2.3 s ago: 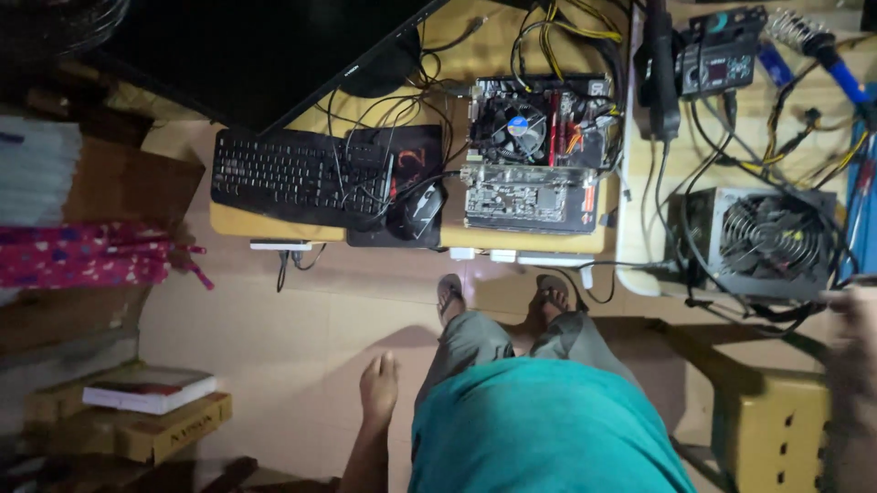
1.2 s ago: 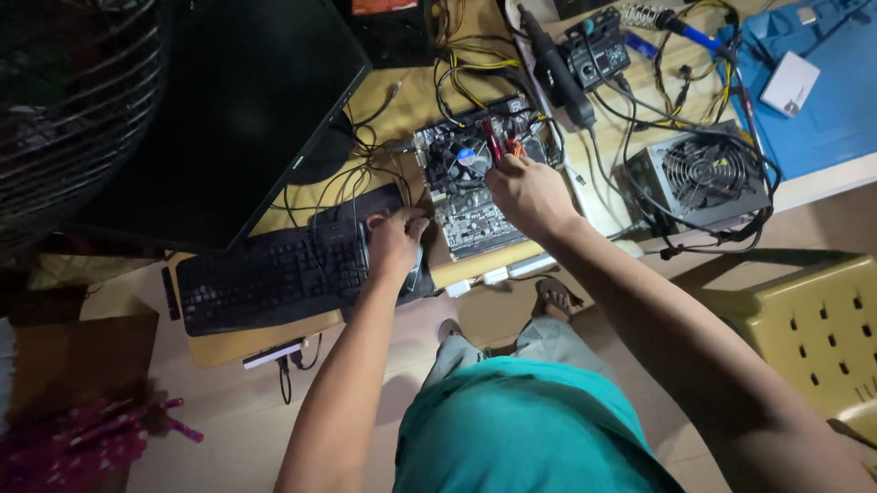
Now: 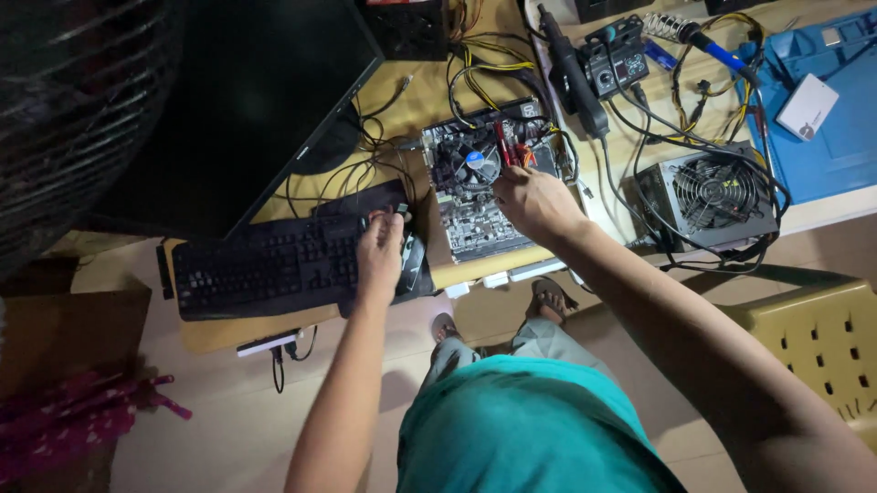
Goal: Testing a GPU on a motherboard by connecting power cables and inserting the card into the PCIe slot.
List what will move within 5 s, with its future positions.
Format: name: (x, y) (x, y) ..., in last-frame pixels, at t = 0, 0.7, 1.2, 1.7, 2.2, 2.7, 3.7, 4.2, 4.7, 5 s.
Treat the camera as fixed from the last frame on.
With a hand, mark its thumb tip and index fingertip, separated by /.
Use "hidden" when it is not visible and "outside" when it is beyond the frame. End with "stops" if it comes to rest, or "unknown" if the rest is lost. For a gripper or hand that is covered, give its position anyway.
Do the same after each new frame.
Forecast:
black video cable with plug: (389, 219) (475, 292) (492, 292) (507, 299) (509, 299) (509, 305) (472, 321) (410, 253) (428, 241) (434, 239)
small black DVI adapter: hidden (517, 275) (540, 276) (540, 289) (538, 293) (531, 300) (491, 310) (412, 243) (422, 234) (426, 231)
left hand: (400, 220)/(405, 226) (478, 290)/(485, 286) (499, 290)/(506, 283) (517, 297)/(527, 284) (511, 294)/(521, 281) (513, 304)/(514, 299) (470, 319)/(470, 307) (402, 255)/(401, 239) (411, 243)/(410, 231) (415, 235)/(415, 230)
right hand: (504, 201)/(507, 204) (523, 273)/(519, 270) (528, 289)/(530, 271) (534, 300)/(529, 280) (534, 305)/(528, 283) (533, 310)/(524, 289) (493, 315)/(501, 302) (494, 224)/(496, 191) stops

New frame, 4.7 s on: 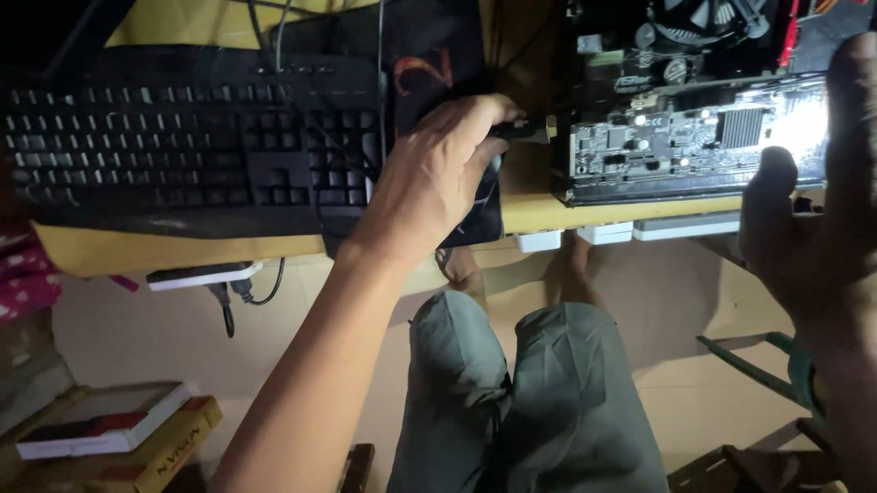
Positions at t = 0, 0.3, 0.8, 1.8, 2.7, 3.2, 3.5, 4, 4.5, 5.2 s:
black video cable with plug: (502, 131) (525, 128) (541, 124) (498, 127) (538, 124) (539, 126) (532, 127) (525, 117) (540, 125) (544, 123)
small black DVI adapter: (533, 130) (554, 127) (565, 121) (531, 108) (561, 121) (558, 123) (556, 123) (553, 115) (563, 122) (568, 121)
left hand: (499, 147)/(507, 118) (521, 133)/(525, 119) (522, 129)/(539, 112) (525, 150)/(503, 110) (528, 129)/(516, 137) (523, 127)/(536, 126) (547, 141)/(543, 128) (528, 134)/(541, 99) (525, 134)/(550, 110) (552, 129)/(555, 107)
right hand: (769, 157)/(840, 63) (788, 149)/(852, 50) (817, 133)/(867, 46) (829, 135)/(854, 36) (829, 139)/(852, 49) (832, 140)/(858, 46) (824, 140)/(860, 44) (837, 137)/(864, 45) (838, 145)/(865, 45) (822, 152)/(874, 61)

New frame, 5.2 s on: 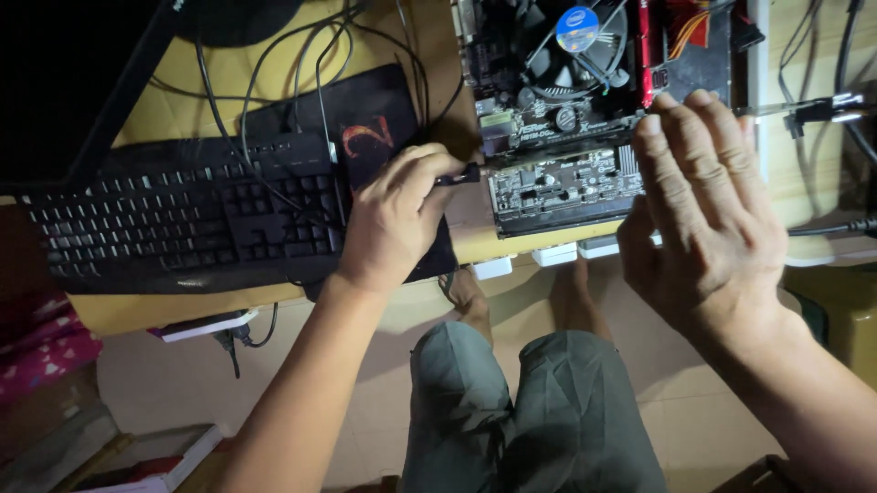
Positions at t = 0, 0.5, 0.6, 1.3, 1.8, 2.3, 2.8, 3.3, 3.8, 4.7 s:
black video cable with plug: (445, 179) (469, 175) (469, 179) (461, 221) (484, 221) hidden hidden hidden hidden hidden
left hand: (457, 182)/(455, 164) (456, 177)/(462, 168) (447, 178)/(461, 165) (437, 183)/(445, 166) (437, 179)/(448, 165) (480, 210)/(494, 104) (552, 267)/(598, 165) (555, 256)/(624, 147) (547, 236)/(583, 113) (521, 289)/(520, 265)
right hand: (658, 185)/(647, 123) (666, 188)/(646, 123) (662, 190)/(645, 122) (616, 167)/(604, 120) (621, 181)/(602, 128) (643, 213)/(662, 129) (757, 393)/(742, 371) outside outside outside

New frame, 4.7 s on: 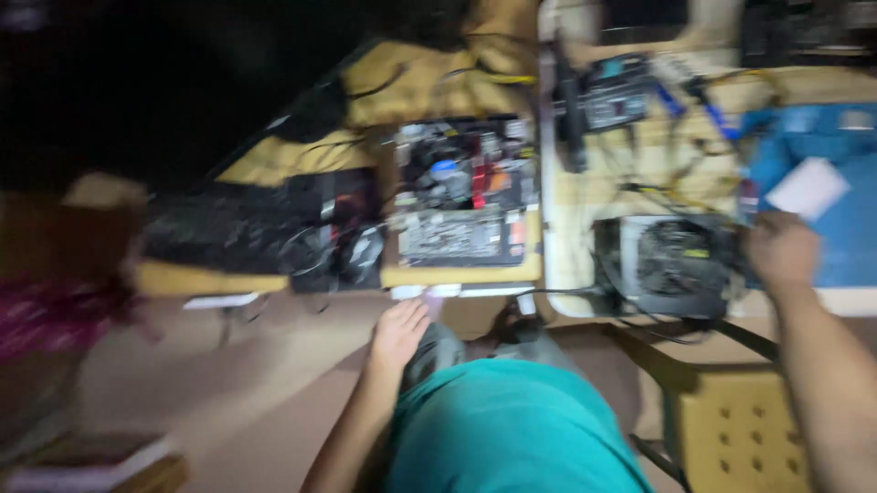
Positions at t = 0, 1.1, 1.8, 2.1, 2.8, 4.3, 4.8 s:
red-handled screwdriver: (748, 203) hidden (546, 300) (535, 284) (529, 280) stops
left hand: (418, 311)/(422, 297) (431, 255)/(440, 217) (438, 260)/(452, 207) (435, 261)/(452, 206) (433, 262)/(452, 207) (427, 255)/(451, 205) (426, 242)/(452, 204)
right hand: (756, 223)/(751, 214) (820, 312)/(820, 341) (512, 281)/(508, 271) (502, 266)/(502, 258) (500, 256)/(500, 252) (496, 259)/(499, 253) (501, 260)/(503, 262)

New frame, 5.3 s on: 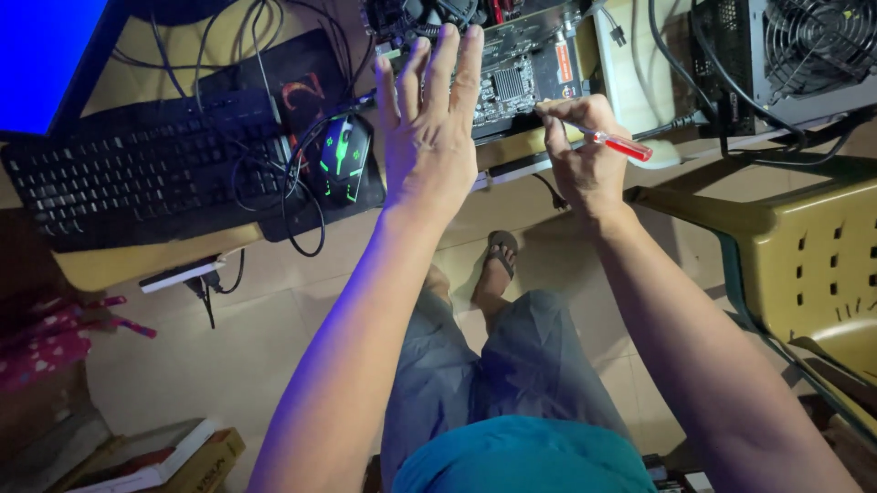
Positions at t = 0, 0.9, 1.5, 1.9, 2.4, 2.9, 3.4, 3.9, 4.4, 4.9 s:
red-handled screwdriver: (604, 140) (593, 141) (604, 136) (611, 142) (627, 144) (616, 133) (604, 135) (642, 201) (752, 185) outside
right hand: (550, 112)/(557, 117) (544, 114)/(556, 124) (549, 111)/(556, 116) (551, 118)/(558, 120) (554, 123)/(561, 128) (548, 115)/(547, 114) (548, 118)/(548, 115) (565, 184)/(546, 180) (712, 229)/(701, 222) outside

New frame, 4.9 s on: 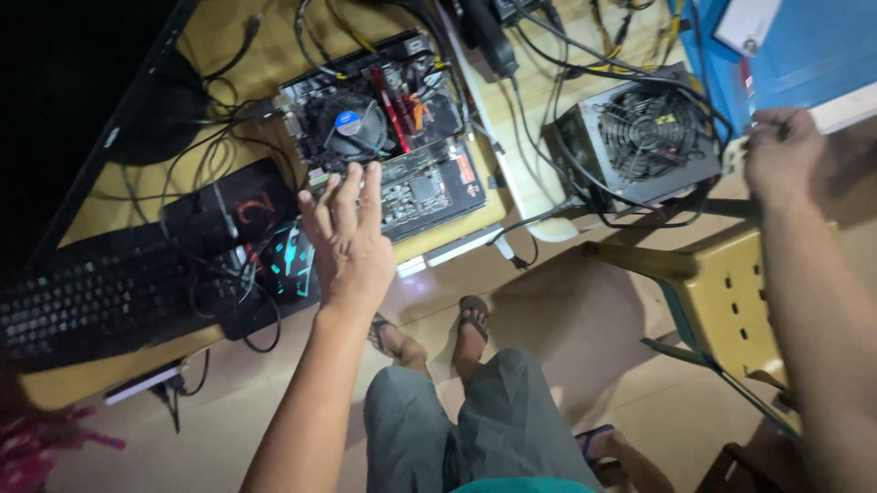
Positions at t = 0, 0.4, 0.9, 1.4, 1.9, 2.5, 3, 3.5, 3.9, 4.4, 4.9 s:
red-handled screwdriver: (748, 88) (706, 80) (706, 80) (706, 80) (706, 80) hidden hidden hidden hidden hidden hidden
left hand: (366, 224)/(374, 169) (365, 227)/(376, 169) (372, 233)/(370, 165) (369, 229)/(367, 163) (370, 233)/(371, 167) (360, 309)/(348, 284) (370, 297)/(352, 263) (370, 295)/(355, 269) stops
right hand: (765, 129)/(760, 114) (774, 108)/(766, 94) (453, 227)/(445, 200) (393, 170)/(383, 151) (385, 173)/(390, 154) (385, 164)/(389, 154) (383, 167)/(390, 153) (386, 165)/(393, 154) (382, 163)/(387, 154) stops

